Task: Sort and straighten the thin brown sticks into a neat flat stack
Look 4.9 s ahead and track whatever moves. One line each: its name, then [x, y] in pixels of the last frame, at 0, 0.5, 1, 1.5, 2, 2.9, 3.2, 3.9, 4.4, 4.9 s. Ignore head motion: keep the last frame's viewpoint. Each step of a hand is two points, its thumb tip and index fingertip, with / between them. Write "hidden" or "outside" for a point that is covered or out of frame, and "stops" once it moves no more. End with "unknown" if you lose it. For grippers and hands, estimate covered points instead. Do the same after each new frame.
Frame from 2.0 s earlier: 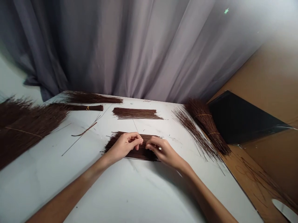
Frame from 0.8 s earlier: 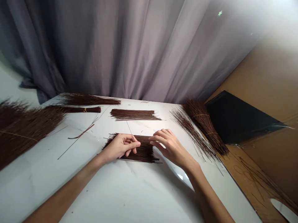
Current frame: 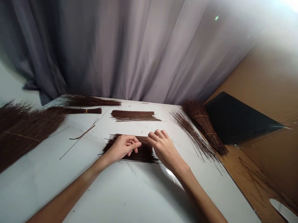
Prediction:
thin brown stick: [136, 142] [135, 138] [162, 136] [191, 131] hidden hidden hidden hidden hidden hidden
thin brown stick: hidden hidden hidden hidden hidden [134, 135] [134, 133] [132, 133] [142, 145] [140, 143]
thin brown stick: hidden hidden hidden hidden hidden [151, 114] [147, 136] [144, 140] [149, 137] [149, 137]
thin brown stick: [148, 138] [150, 140] [162, 136] [191, 131] hidden hidden hidden hidden hidden hidden
left hand: [142, 144]/[140, 148] [138, 135]/[135, 139] [138, 139]/[136, 139] [136, 142]/[134, 146] [133, 138]/[134, 143] [133, 135]/[135, 140] [134, 133]/[134, 138] [135, 131]/[135, 136] [145, 148]/[142, 154] [144, 145]/[141, 152]
right hand: [153, 141]/[149, 145] [150, 141]/[148, 143] [162, 132]/[162, 137] [189, 128]/[191, 127] [146, 120]/[145, 119] [155, 116]/[153, 118] [148, 139]/[148, 143] [145, 143]/[143, 146] [150, 138]/[149, 143] [151, 140]/[149, 144]

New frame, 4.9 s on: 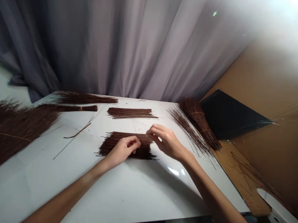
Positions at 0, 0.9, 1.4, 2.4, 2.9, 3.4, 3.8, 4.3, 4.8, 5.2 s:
thin brown stick: [138, 141] [136, 139] [134, 136] [134, 138] [136, 137] [138, 141] [137, 147] [194, 129] hidden hidden
thin brown stick: [147, 134] [148, 140] [151, 133] [144, 131] [147, 137] [149, 136] [137, 147] [194, 129] hidden hidden
left hand: [142, 142]/[139, 149] [139, 138]/[138, 145] [139, 135]/[138, 141] [138, 137]/[136, 142] [139, 138]/[136, 141] [141, 139]/[139, 144] [132, 128]/[132, 131] [136, 141]/[136, 143] [135, 138]/[135, 142] [133, 137]/[133, 142]
right hand: [149, 137]/[147, 141] [152, 140]/[150, 144] [155, 133]/[153, 137] [150, 131]/[144, 132] [149, 133]/[145, 141] [150, 132]/[146, 138] [137, 143]/[136, 147] [195, 126]/[195, 129] [159, 121]/[158, 120] [144, 118]/[145, 118]

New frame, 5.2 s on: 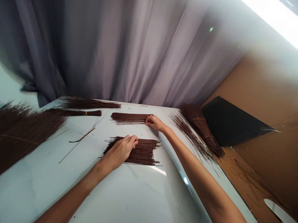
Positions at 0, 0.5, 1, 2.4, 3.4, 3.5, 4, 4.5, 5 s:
thin brown stick: hidden hidden [134, 136] [131, 134] [136, 139] [142, 147] [140, 141] [138, 143] [137, 142]
thin brown stick: hidden hidden [144, 141] [146, 144] [146, 156] [150, 150] [153, 155] [157, 143] [152, 139]
left hand: [135, 142]/[136, 147] [134, 143]/[135, 148] [136, 135]/[135, 139] [134, 132]/[133, 137] [140, 141]/[137, 147] [144, 148]/[141, 153] [143, 143]/[140, 149] stops
right hand: [146, 123]/[147, 124] [149, 119]/[147, 121] [147, 145]/[143, 146] [147, 146]/[146, 149] [150, 151]/[149, 156] [151, 148]/[151, 153] [157, 156]/[156, 161] [161, 143]/[158, 146] [155, 143]/[149, 139]

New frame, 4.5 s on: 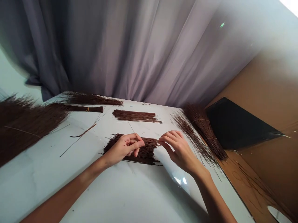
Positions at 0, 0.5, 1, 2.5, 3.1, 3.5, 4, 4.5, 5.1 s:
thin brown stick: [140, 141] [138, 140] [139, 141] [140, 149] [200, 135] hidden hidden hidden hidden
thin brown stick: [158, 142] [154, 138] [147, 134] [140, 149] [200, 135] hidden hidden hidden hidden
left hand: [145, 142]/[142, 146] [144, 142]/[140, 147] [143, 141]/[140, 146] [138, 132]/[137, 136] [138, 144]/[138, 146] [138, 142]/[137, 146] [139, 142]/[139, 146] [138, 140]/[139, 143] [139, 135]/[137, 140]
right hand: [162, 142]/[160, 145] [157, 141]/[150, 138] [154, 136]/[148, 134] [140, 147]/[139, 149] [201, 133]/[202, 133] [157, 126]/[156, 125] [147, 121]/[146, 122] [152, 116]/[150, 119] [149, 144]/[148, 145]

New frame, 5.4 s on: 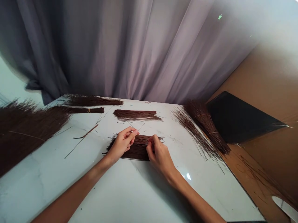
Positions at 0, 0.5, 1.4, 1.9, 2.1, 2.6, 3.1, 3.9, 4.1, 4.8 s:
thin brown stick: [136, 132] [135, 132] [135, 132] [147, 144] [143, 137] [144, 141] [147, 145] [146, 143] [146, 144] [143, 142]
thin brown stick: [149, 142] [149, 143] [148, 141] [150, 138] [149, 139] [156, 154] [159, 151] [157, 150] [160, 146] [159, 136]
left hand: [139, 131]/[138, 135] [138, 130]/[136, 136] [138, 131]/[138, 136] [149, 144]/[146, 151] [145, 139]/[142, 146] [149, 143]/[146, 150] [150, 145]/[147, 154] [148, 143]/[145, 151] [149, 143]/[146, 151] [148, 142]/[146, 147]
right hand: [150, 143]/[149, 145] [151, 142]/[150, 144] [148, 142]/[147, 146] [151, 134]/[153, 140] [154, 141]/[153, 148] [161, 151]/[159, 159] [164, 152]/[162, 157] [162, 154]/[160, 159] [164, 147]/[162, 151] [162, 139]/[156, 138]

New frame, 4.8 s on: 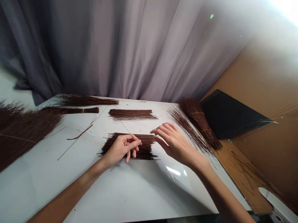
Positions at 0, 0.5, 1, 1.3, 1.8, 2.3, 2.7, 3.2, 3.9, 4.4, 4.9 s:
thin brown stick: [137, 141] [133, 138] [131, 136] [129, 149] [135, 140] [134, 135] [162, 125] [185, 123] hidden hidden hidden
thin brown stick: [152, 134] [141, 129] [144, 123] [138, 133] [134, 138] [134, 135] [162, 125] [185, 123] hidden hidden hidden
left hand: [142, 141]/[140, 146] [138, 137]/[136, 142] [135, 135]/[134, 139] [134, 134]/[133, 138] [134, 134]/[132, 136] [131, 132]/[132, 134] [132, 134]/[130, 134] [133, 141]/[133, 144] [131, 139]/[130, 145] [133, 139]/[132, 145] [131, 137]/[131, 144]
right hand: [156, 138]/[149, 137] [146, 129]/[142, 130] [147, 126]/[143, 124] [138, 131]/[138, 138] [132, 135]/[132, 137] [134, 135]/[132, 137] [161, 123]/[159, 123] [184, 123]/[185, 120] [143, 118]/[141, 117] [144, 116]/[140, 117] [145, 113]/[143, 114]

